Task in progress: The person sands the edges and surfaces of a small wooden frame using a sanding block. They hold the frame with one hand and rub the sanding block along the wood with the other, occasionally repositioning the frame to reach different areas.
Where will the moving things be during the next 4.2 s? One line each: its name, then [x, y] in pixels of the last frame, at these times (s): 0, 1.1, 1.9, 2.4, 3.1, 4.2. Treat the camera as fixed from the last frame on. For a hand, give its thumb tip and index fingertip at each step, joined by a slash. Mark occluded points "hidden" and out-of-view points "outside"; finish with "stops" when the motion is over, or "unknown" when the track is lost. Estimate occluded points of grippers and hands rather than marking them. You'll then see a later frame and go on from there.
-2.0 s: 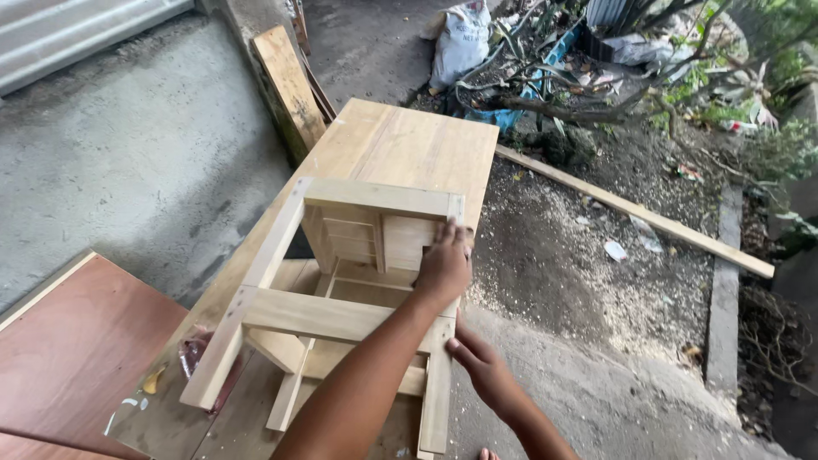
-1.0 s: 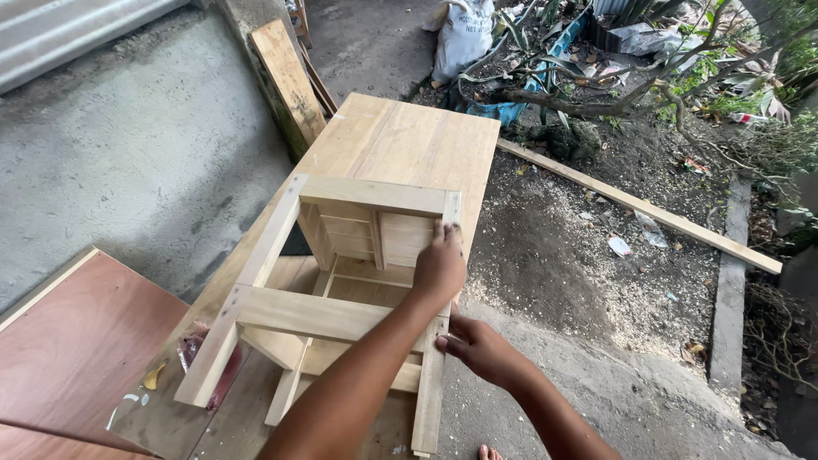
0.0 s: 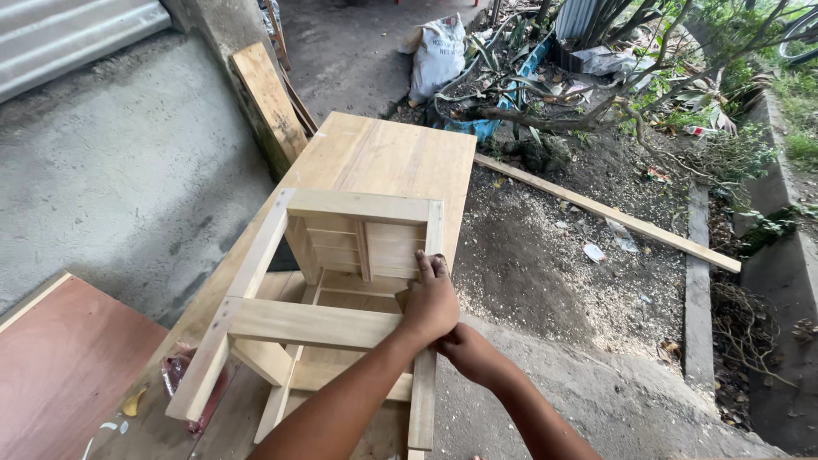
small wooden stool frame: [327, 322] [334, 338] [311, 347] [334, 351] [311, 330] [339, 295]
tan and black sandpaper: [432, 267] [274, 176] [358, 222] [303, 217] [421, 230] [409, 283]
left hand: [446, 290]/[435, 253] [324, 175]/[316, 149] [400, 223]/[403, 211] [357, 208]/[351, 194] [472, 253]/[474, 238] [460, 323]/[463, 299]
right hand: [430, 342]/[430, 335] [416, 302]/[449, 265] [413, 308]/[445, 267] [410, 305]/[445, 270] [415, 349]/[410, 341] [487, 303]/[439, 300]

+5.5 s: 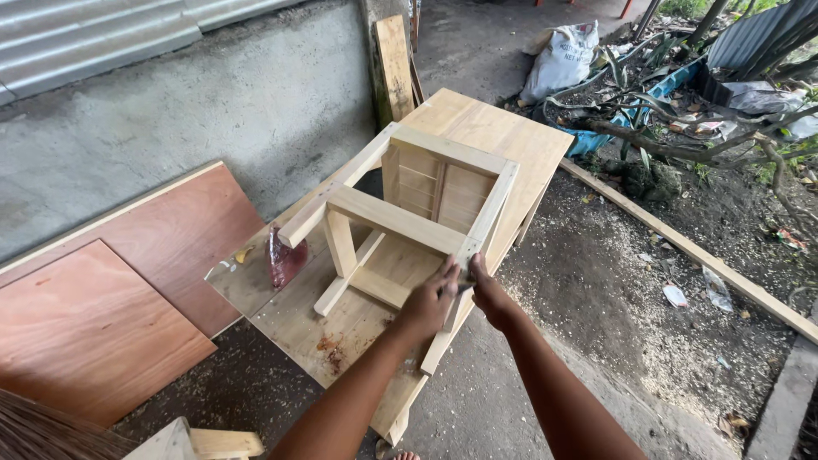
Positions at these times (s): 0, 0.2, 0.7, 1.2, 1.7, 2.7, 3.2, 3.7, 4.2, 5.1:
small wooden stool frame: [403, 227] [405, 225] [409, 225] [413, 226] [421, 229] [426, 233] [423, 233] [426, 231] [432, 230] [435, 229]
tan and black sandpaper: [456, 284] [454, 300] [453, 336] [472, 329] [480, 335] [485, 354] [464, 367] [492, 287] [475, 305] [475, 312]
left hand: [452, 292]/[457, 271] [449, 296]/[451, 273] [453, 282]/[454, 292] [458, 278]/[474, 286] [470, 290]/[489, 298] [475, 297]/[493, 305] [457, 310]/[471, 331] [503, 309]/[510, 276] [503, 318]/[513, 289] [498, 323]/[509, 296]
right hand: [477, 256]/[475, 255] [477, 257]/[483, 254] [470, 267]/[470, 264] [480, 267]/[489, 259] [489, 276]/[493, 275] [499, 277]/[500, 286] [499, 277]/[498, 279] [501, 323]/[501, 311] [515, 304]/[516, 281] [518, 300]/[519, 282]

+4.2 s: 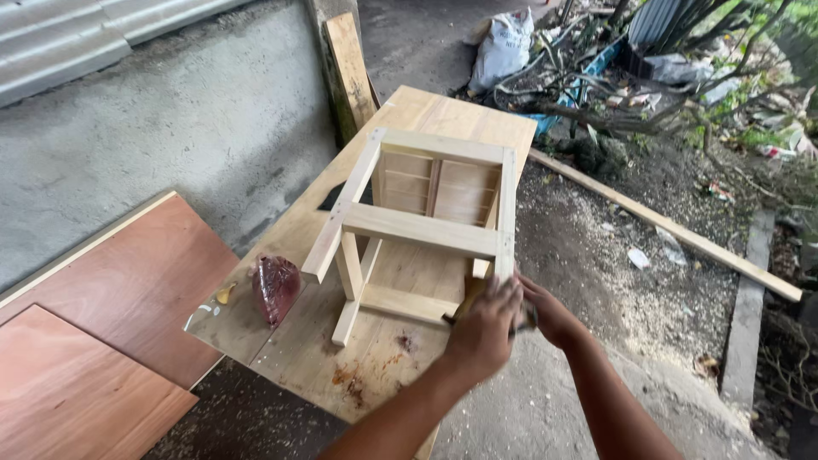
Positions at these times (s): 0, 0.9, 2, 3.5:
small wooden stool frame: [417, 233] [420, 231] [406, 238] [401, 241]
tan and black sandpaper: [483, 304] [485, 312] [453, 246] [438, 280]
left hand: [514, 313]/[518, 282] [511, 319]/[515, 290] [501, 267]/[500, 247] [497, 273]/[498, 253]
right hand: [513, 294]/[508, 271] [516, 290]/[511, 272] [507, 277]/[507, 258] [492, 304]/[485, 276]

